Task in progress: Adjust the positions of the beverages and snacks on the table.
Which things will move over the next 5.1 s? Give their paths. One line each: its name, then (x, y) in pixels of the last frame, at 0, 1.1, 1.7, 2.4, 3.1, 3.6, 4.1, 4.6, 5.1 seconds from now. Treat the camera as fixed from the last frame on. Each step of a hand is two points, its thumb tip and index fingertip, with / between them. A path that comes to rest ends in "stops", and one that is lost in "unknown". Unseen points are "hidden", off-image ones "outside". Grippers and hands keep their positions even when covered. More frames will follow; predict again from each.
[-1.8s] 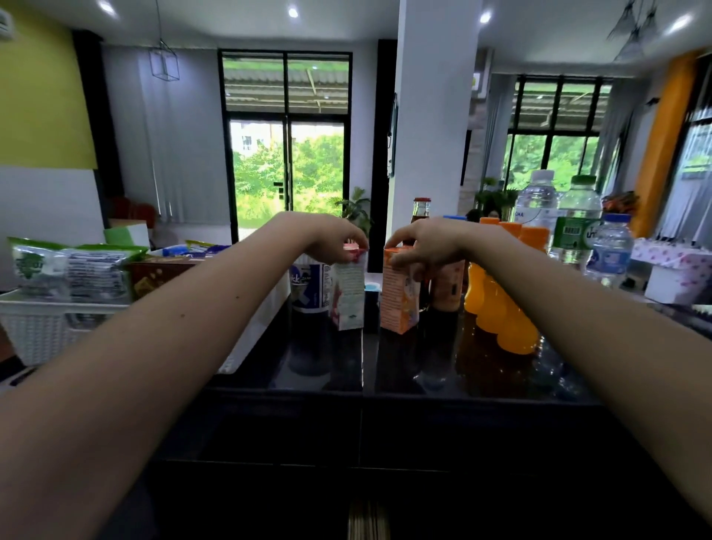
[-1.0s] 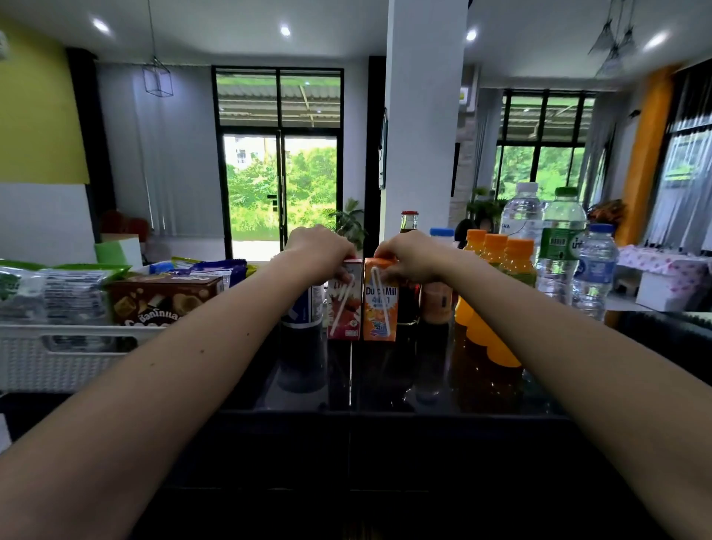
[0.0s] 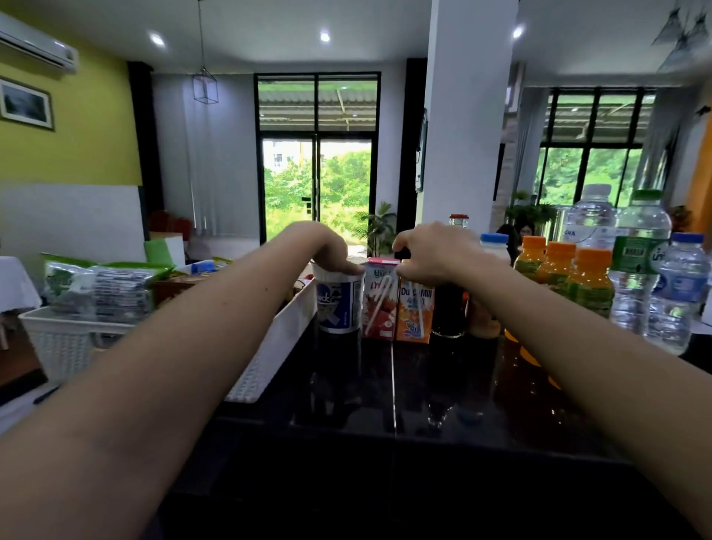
glass cola bottle with red cap: (452, 289) (452, 289) (452, 289) (452, 289) (452, 289) (452, 289) (470, 278) (463, 283) (461, 285)
milk bottle with blue cap: (487, 295) (487, 295) (487, 295) (487, 295) (487, 295) (487, 295) (487, 295) (496, 288) (501, 290)
left hand: (362, 270)/(333, 264) (373, 280)/(340, 268) (338, 287)/(321, 270) (355, 281)/(313, 261) (388, 291)/(391, 247) (440, 219)/(433, 203) (470, 210)/(471, 211) (470, 213)/(463, 215) (478, 216)/(458, 221)
right hand: (395, 264)/(394, 244) (391, 269)/(381, 265) (393, 268)/(384, 269) (389, 264)/(376, 254) (428, 292)/(429, 284) (510, 215)/(502, 217) (489, 241)/(478, 220) (485, 246)/(475, 234) (489, 246)/(480, 234)

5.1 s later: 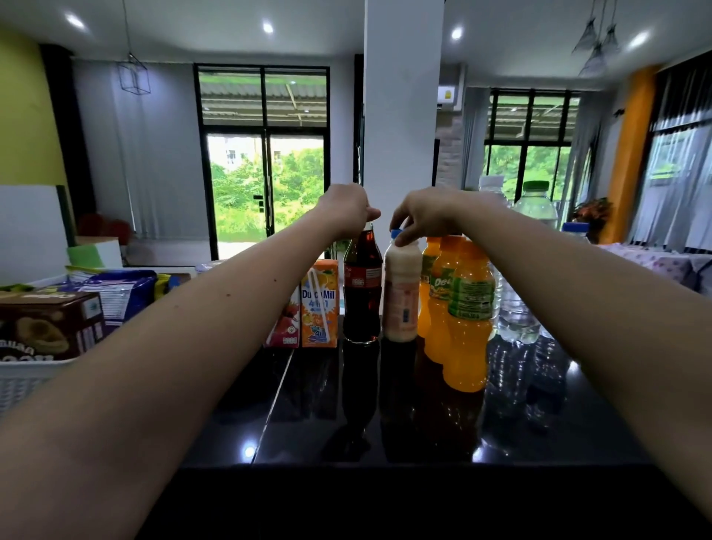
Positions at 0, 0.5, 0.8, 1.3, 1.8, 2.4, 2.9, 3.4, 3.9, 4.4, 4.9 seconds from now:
milk bottle with blue cap: (402, 287) (399, 289) (399, 288) (399, 287) (400, 287) (405, 301) stops
left hand: (379, 211)/(363, 217) (375, 209)/(365, 213) (361, 213)/(372, 210) (375, 216)/(368, 207) (371, 216)/(366, 205) (461, 348)/(439, 335) (479, 371)/(440, 350) (482, 380)/(442, 353) (433, 339)/(422, 326) (438, 366)/(412, 349) (436, 367)/(410, 346)
right hand: (392, 242)/(387, 229) (392, 243)/(384, 230) (392, 243)/(381, 229) (408, 245)/(382, 230) (395, 243)/(382, 223) (475, 240)/(460, 236) (469, 258)/(453, 242) (450, 222)/(459, 222) (460, 243)/(431, 249) (439, 245)/(442, 237) (437, 244)/(446, 240)

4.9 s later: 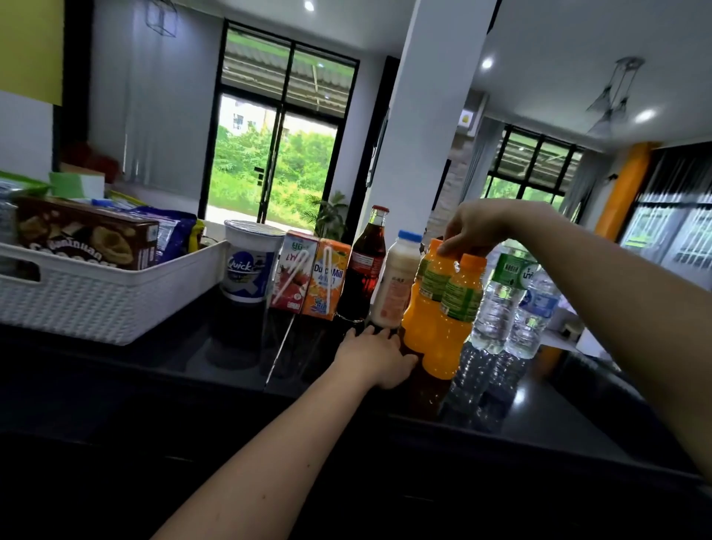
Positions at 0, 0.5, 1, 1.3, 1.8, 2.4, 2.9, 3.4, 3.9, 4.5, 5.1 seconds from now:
Singha water bottle with white cap: (486, 278) (486, 278) (486, 278) (486, 278) (481, 278) (469, 280) (472, 281) (465, 280) stops
left hand: (416, 352)/(395, 333) (395, 335)/(390, 329) (491, 228)/(488, 215) (516, 196)/(504, 182) (500, 205)/(497, 200) (496, 205)/(475, 205) (510, 206)/(484, 207) (501, 209)/(485, 210) (504, 210)/(484, 211) (517, 223)/(500, 207) (535, 235)/(536, 214)
right hand: (440, 251)/(447, 250) (449, 206)/(472, 228) (613, 244)/(603, 252) (589, 222)/(580, 232) (512, 219)/(527, 224) (518, 221)/(513, 217) (509, 220)/(514, 213) (522, 226)/(519, 216) (523, 229)/(518, 217) (554, 255)/(556, 260) (546, 266)/(544, 264)

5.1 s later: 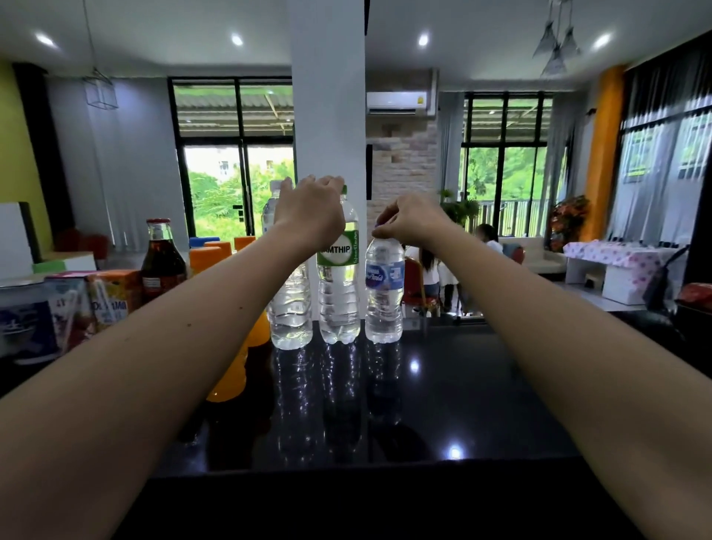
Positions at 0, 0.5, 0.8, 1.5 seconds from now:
left hand: (326, 202)/(335, 177) (318, 204)/(336, 173) (319, 207)/(336, 175) (325, 219)/(328, 175)
right hand: (372, 232)/(377, 229) (395, 233)/(383, 223) (396, 233)/(382, 221) (397, 234)/(395, 210)

